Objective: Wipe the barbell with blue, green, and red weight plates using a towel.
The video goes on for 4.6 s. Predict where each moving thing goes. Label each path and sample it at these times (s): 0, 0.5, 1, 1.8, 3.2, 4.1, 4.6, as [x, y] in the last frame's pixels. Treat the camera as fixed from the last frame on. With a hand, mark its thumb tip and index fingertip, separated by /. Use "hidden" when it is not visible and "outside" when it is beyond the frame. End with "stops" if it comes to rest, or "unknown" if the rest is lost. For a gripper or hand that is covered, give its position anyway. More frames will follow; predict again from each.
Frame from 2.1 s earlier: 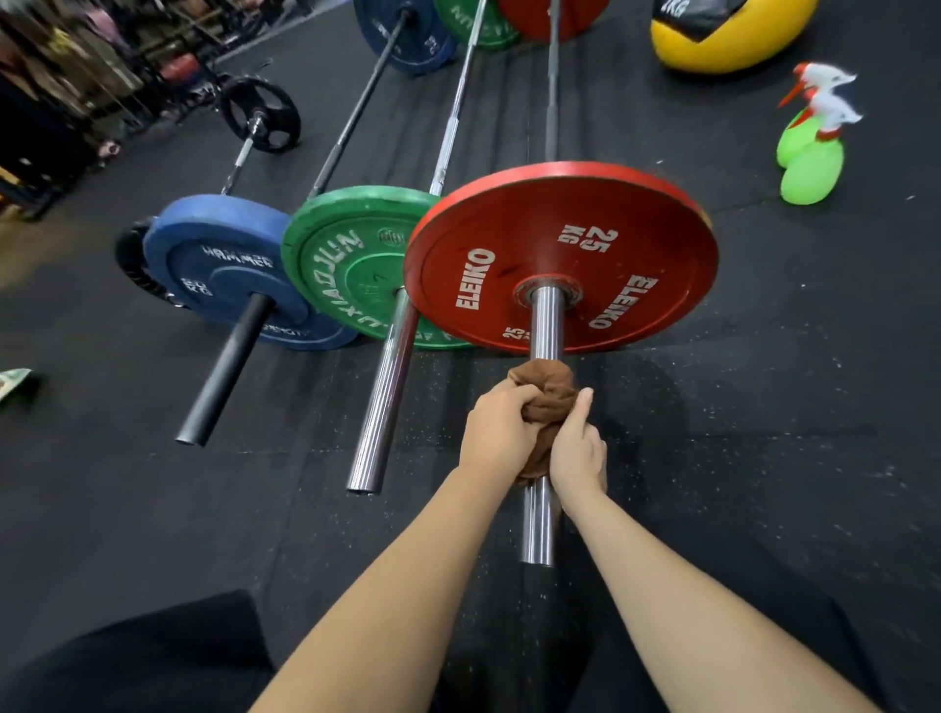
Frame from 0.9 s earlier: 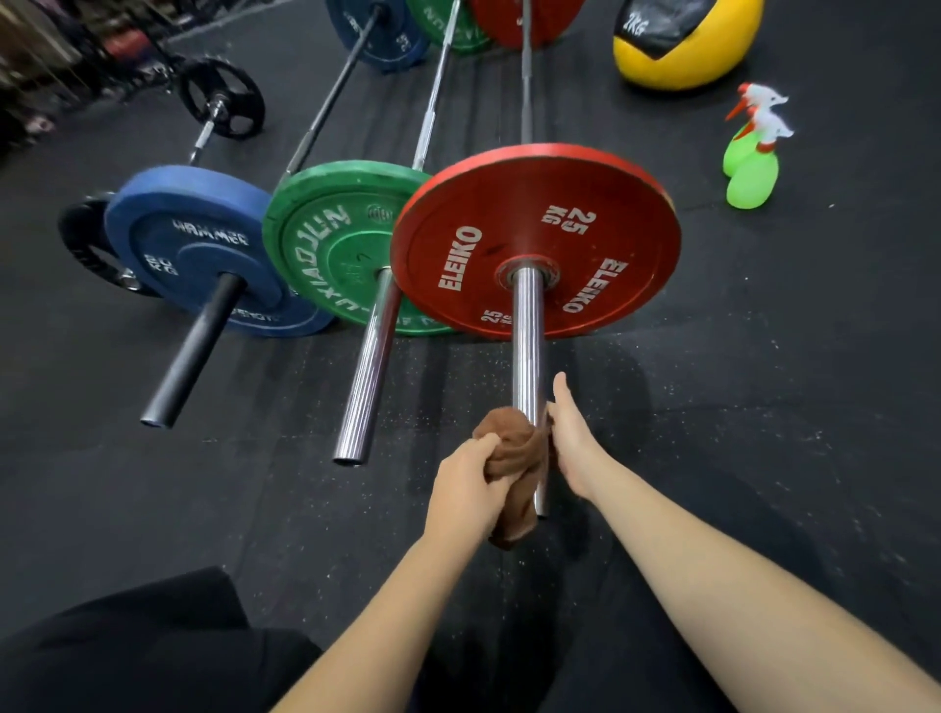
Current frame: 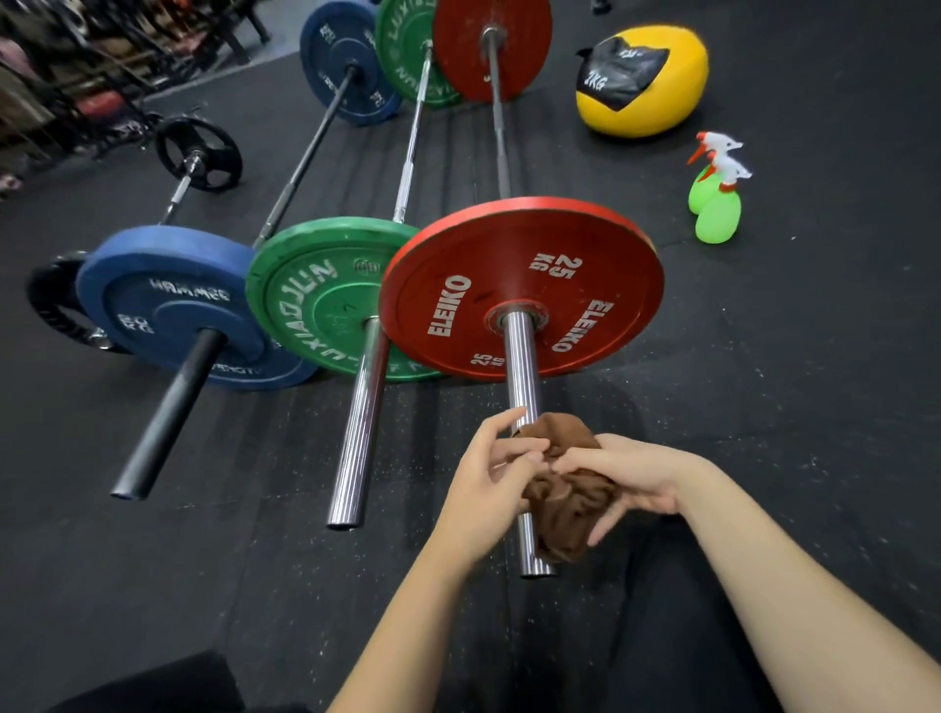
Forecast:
brown towel: [566, 492] [582, 407] [541, 359] [538, 371] [503, 407] [554, 448] [562, 475]
left hand: [536, 450]/[529, 406] [549, 441]/[504, 402] [536, 435]/[514, 398] [539, 437]/[517, 396] [531, 436]/[510, 400] stops
right hand: [552, 464]/[540, 472] [589, 405]/[586, 376] [574, 326]/[533, 339] [554, 333]/[520, 354] [547, 374]/[527, 390] [551, 418]/[525, 436] [554, 430]/[534, 450]

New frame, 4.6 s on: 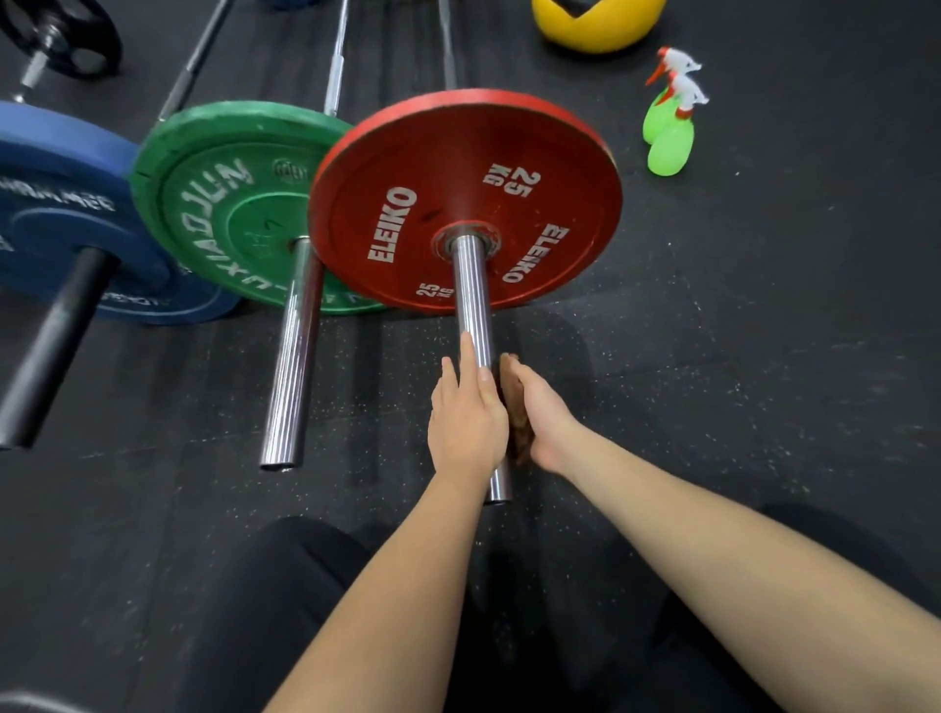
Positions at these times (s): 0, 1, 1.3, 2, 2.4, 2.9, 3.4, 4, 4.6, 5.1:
brown towel: [513, 404] [547, 484] [574, 410] [510, 281] [492, 265] [495, 294] [490, 277] [494, 311] [506, 364] [511, 392]
right hand: [507, 359]/[485, 380] [510, 416]/[504, 454] [534, 326]/[544, 368] [497, 259]/[511, 260] [480, 241]/[503, 244] [487, 271]/[497, 281] [479, 255]/[494, 264] [479, 305]/[488, 320] [497, 336]/[496, 350] [502, 363]/[497, 375]

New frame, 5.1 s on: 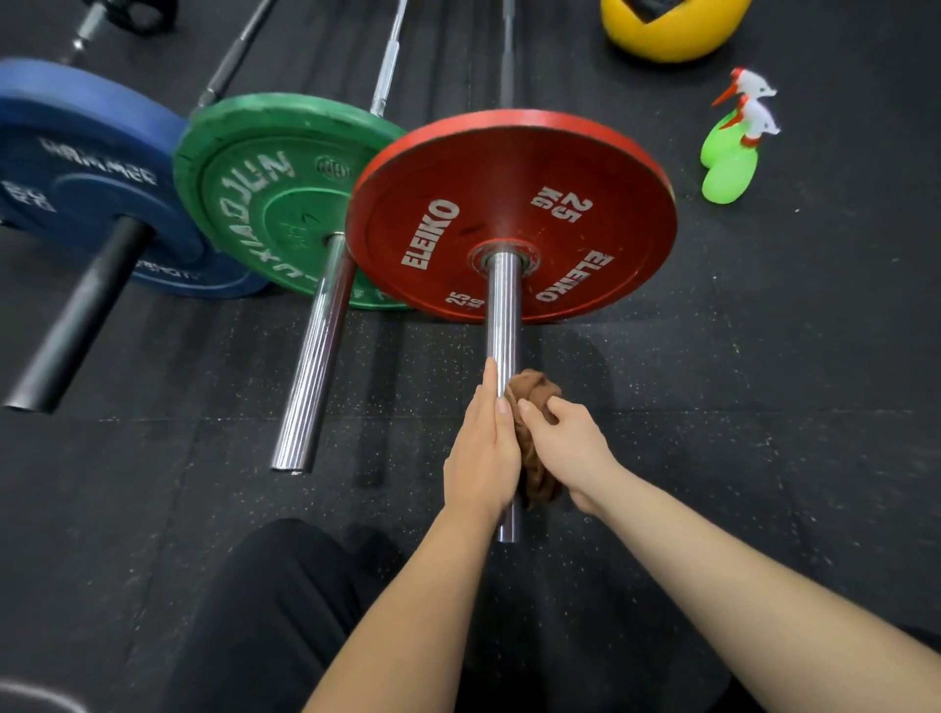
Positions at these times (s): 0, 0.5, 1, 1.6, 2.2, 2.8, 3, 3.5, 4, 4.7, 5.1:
brown towel: [532, 429] [535, 444] [536, 467] [547, 553] [535, 398] [492, 361] [462, 372] [430, 310] [470, 284] [483, 322] [490, 277]
left hand: [504, 396]/[497, 354] [501, 394]/[494, 353] [498, 392]/[492, 354] [493, 390]/[488, 356] [489, 396]/[485, 352] [482, 343]/[467, 296] [468, 367]/[448, 325] [430, 311]/[400, 281] [478, 275]/[460, 251] [478, 310]/[487, 283] [479, 266]/[490, 245]
right hand: [527, 398]/[520, 408] [530, 407]/[520, 425] [527, 439]/[523, 464] [517, 486]/[527, 506] [498, 370]/[527, 326] [471, 300]/[476, 323] [502, 309]/[473, 330] [482, 349]/[528, 328] [490, 353]/[520, 329] [500, 341]/[529, 320] [498, 337]/[532, 313]

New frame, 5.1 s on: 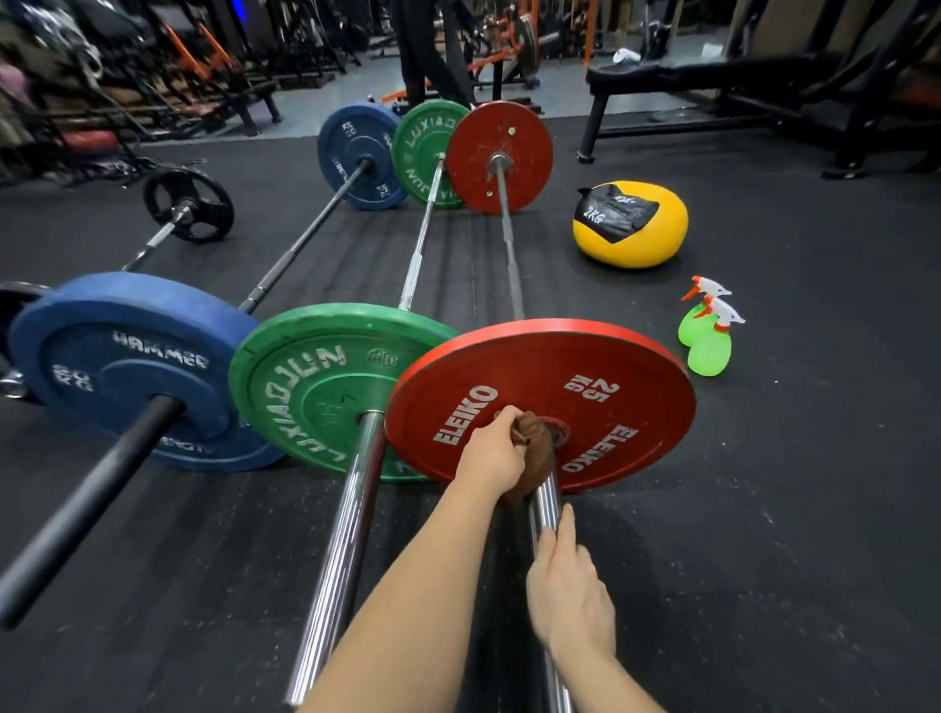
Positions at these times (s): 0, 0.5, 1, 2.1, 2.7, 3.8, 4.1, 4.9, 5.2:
brown towel: [532, 453] [521, 490] [516, 536] [516, 515] [513, 527] [502, 603] outside [508, 695] [459, 700]
left hand: [521, 443]/[529, 422] [510, 475]/[523, 448] [507, 520]/[523, 488] [507, 517]/[521, 486] [503, 530]/[516, 494] [494, 614]/[512, 559] outside/[506, 706] [487, 699]/[512, 644] [436, 683]/[452, 641]
right hand: [551, 519]/[579, 490] [548, 523]/[572, 498] [548, 525]/[569, 500] [548, 515]/[566, 502] [549, 516]/[559, 506] [548, 514]/[555, 507] [541, 516]/[556, 507] [537, 515]/[557, 507] [517, 522]/[545, 506]

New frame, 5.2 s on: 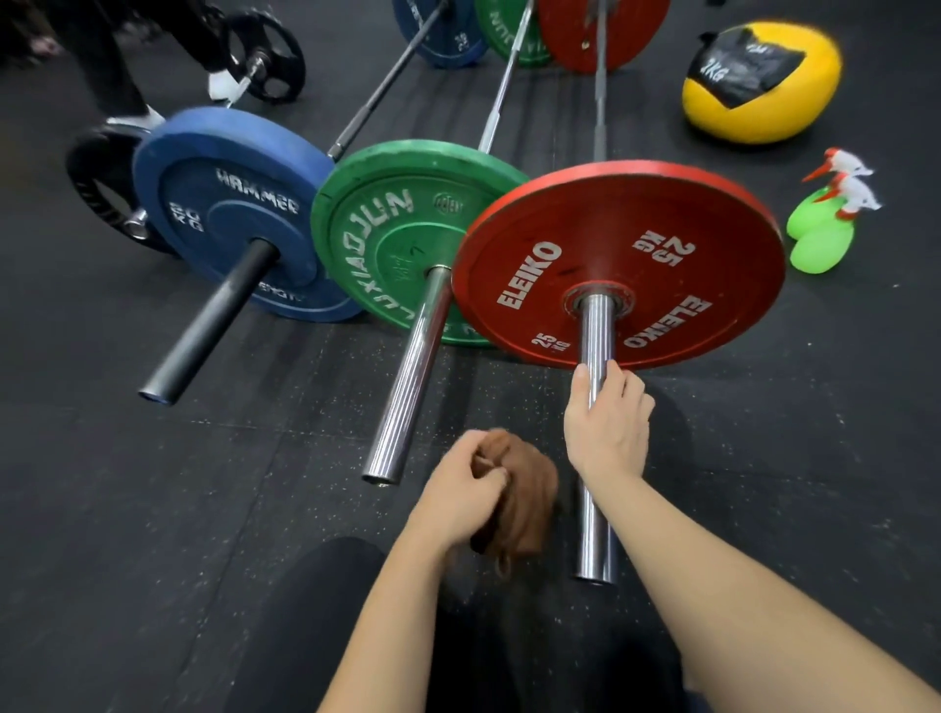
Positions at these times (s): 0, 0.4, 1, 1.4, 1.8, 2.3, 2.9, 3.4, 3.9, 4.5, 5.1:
brown towel: [518, 492] [394, 395] [413, 380] [420, 341] [410, 269] [413, 307] [415, 326] [418, 312] [411, 299] [413, 326] [407, 340]
left hand: [500, 479]/[516, 451] [375, 381]/[365, 353] [425, 395]/[384, 351] [403, 375]/[358, 348] [396, 373]/[397, 397] [380, 367]/[397, 399] [382, 371]/[397, 389] [376, 371]/[395, 387] [371, 374]/[405, 401] [354, 373]/[394, 409] [338, 377]/[386, 413]
right hand: [585, 368]/[612, 363] [555, 416]/[562, 375] [386, 357]/[407, 332] [403, 315]/[405, 289] [438, 275]/[410, 249] [413, 291]/[409, 268] [415, 308]/[417, 288] [423, 300]/[421, 277] [419, 301]/[412, 273] [408, 326]/[402, 299] [400, 346]/[401, 321]

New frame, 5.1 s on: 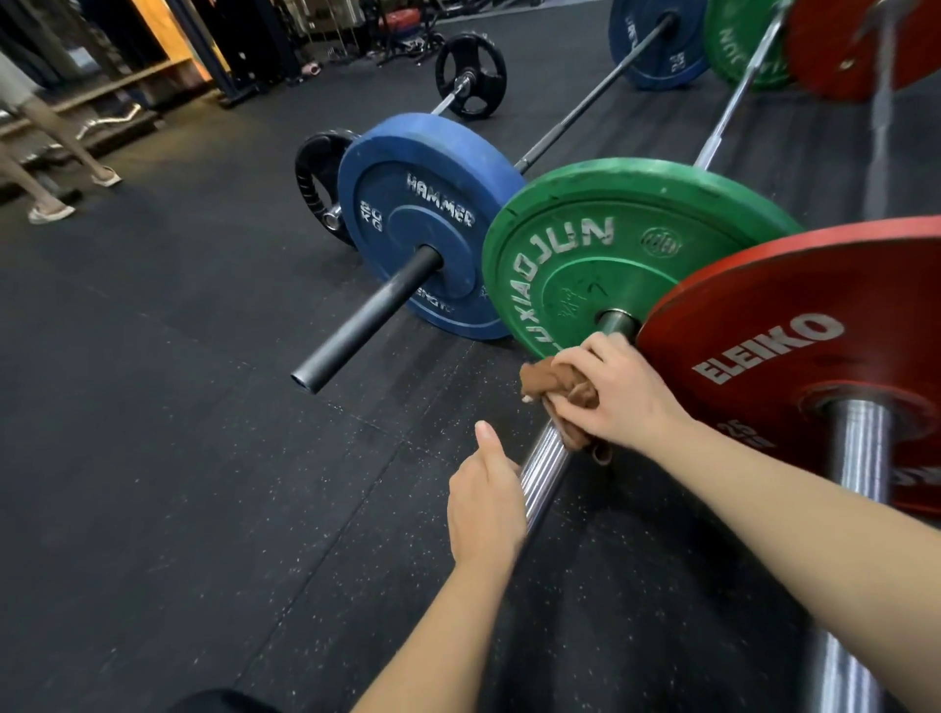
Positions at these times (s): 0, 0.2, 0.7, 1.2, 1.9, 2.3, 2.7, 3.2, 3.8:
brown towel: [562, 394] [549, 421] [550, 433] [551, 441] [610, 408] [605, 407] [601, 395] [598, 417] [587, 457]
left hand: [476, 424]/[518, 477] [457, 428]/[514, 465] [442, 430]/[492, 445] [430, 430]/[473, 425] [542, 429]/[528, 425] [525, 424]/[524, 435] [530, 423]/[531, 449] [517, 421]/[523, 452] [486, 433]/[491, 432]
right hand: [553, 400]/[559, 369] [546, 429]/[550, 395] [553, 445]/[551, 411] [560, 461]/[555, 428] [634, 392]/[637, 392] [609, 391]/[596, 381] [633, 365]/[600, 353] [611, 375]/[604, 382] [597, 417]/[589, 418]

